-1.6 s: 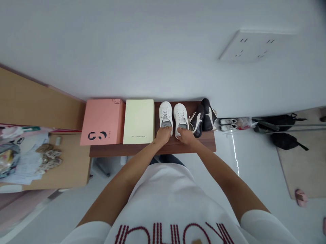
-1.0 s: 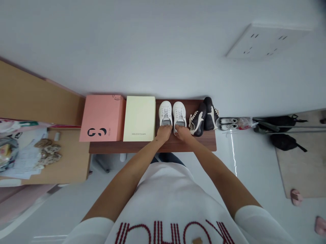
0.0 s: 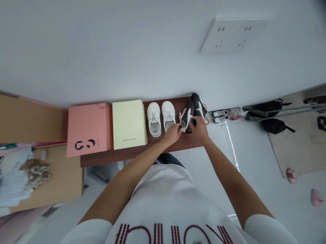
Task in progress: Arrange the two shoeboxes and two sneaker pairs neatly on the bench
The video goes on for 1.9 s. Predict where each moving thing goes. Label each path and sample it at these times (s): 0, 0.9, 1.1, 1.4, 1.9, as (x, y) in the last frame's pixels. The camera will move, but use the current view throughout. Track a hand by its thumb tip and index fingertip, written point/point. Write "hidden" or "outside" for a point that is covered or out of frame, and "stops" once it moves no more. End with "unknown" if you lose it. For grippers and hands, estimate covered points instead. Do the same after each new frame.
left hand: (180, 133)/(180, 127) (192, 132)/(192, 129) (192, 130)/(192, 128) (191, 128)/(192, 126) (191, 127)/(191, 125)
right hand: (191, 124)/(192, 119) (202, 130)/(202, 127) (201, 130)/(201, 127) (199, 127)/(198, 125) (199, 126)/(197, 124)

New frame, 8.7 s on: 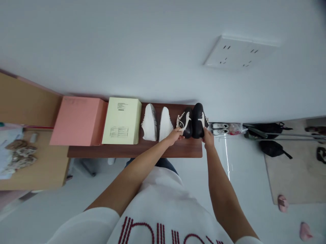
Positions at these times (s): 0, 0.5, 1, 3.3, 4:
pink shoebox: (78, 121) (78, 121) (78, 121) (76, 124) (69, 121)
black sneaker with cream laces: (185, 123) (181, 125) stops
black sneaker with cream laces: (200, 121) (196, 121) (192, 122) stops
left hand: (182, 133)/(184, 132) (181, 143)/(181, 138) (110, 157)/(117, 151) (49, 126)/(71, 129) (46, 131)/(65, 132)

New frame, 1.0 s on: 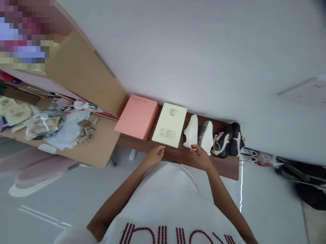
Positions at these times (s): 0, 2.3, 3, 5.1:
left hand: (162, 152)/(167, 149) (120, 115)/(130, 120) (119, 118)/(127, 122) (122, 121)/(124, 119)
right hand: (191, 149)/(190, 147) (141, 124)/(149, 129) (138, 123)/(152, 122) unknown

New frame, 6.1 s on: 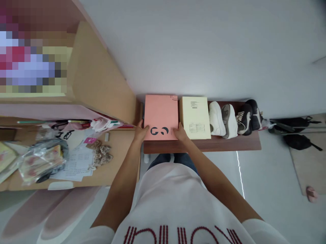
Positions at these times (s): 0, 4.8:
left hand: (150, 125)/(145, 119) (191, 126)/(185, 121)
right hand: (172, 128)/(176, 121) (210, 124)/(206, 119)

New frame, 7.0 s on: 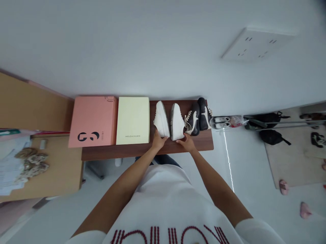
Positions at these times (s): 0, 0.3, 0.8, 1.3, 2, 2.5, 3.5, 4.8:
white sneaker: (177, 122) (175, 122) (179, 118) (175, 115) stops
black sneaker with cream laces: (193, 120) (193, 120) (193, 120) (193, 120) (193, 120) (192, 119) (193, 114) (195, 112)
right hand: (177, 141)/(182, 135) (174, 139)/(178, 138) (175, 137)/(178, 136) (172, 134)/(173, 131) (172, 132)/(171, 129) (199, 127)/(203, 123) (205, 131)/(206, 128) (203, 124)/(204, 119)

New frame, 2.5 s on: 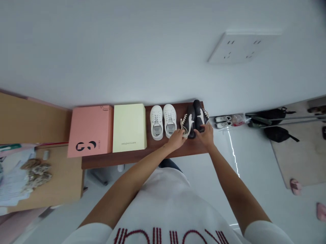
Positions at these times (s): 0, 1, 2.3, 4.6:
black sneaker with cream laces: (188, 122) (189, 116) (189, 116) (156, 126)
black sneaker with cream laces: (201, 115) (205, 116) (201, 114) (163, 125)
left hand: (184, 139)/(184, 133) (194, 133)/(194, 131) (189, 124)/(190, 120) (78, 150)/(80, 145)
right hand: (195, 130)/(199, 126) (203, 134)/(203, 130) (198, 127)/(199, 122) (100, 151)/(106, 144)

